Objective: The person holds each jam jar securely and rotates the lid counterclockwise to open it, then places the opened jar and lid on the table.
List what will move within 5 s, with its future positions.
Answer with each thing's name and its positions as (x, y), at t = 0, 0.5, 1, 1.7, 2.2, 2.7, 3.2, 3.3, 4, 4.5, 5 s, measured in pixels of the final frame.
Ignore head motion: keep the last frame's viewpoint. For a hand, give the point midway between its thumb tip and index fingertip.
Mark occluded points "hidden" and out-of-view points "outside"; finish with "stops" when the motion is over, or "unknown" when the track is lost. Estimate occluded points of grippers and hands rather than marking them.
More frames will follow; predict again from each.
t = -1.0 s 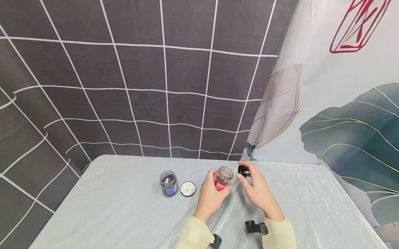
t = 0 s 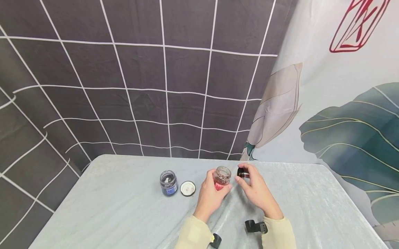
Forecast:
black jar lid with white inside: (243, 172) (242, 173) (241, 174) (240, 176) (239, 177) (238, 179) (236, 181) (236, 181) (234, 183) (234, 186) (235, 186)
right hand: (240, 172) (239, 173) (239, 174) (237, 177) (236, 178) (235, 180) (234, 181) (234, 182) (233, 183) (237, 186) (239, 185)

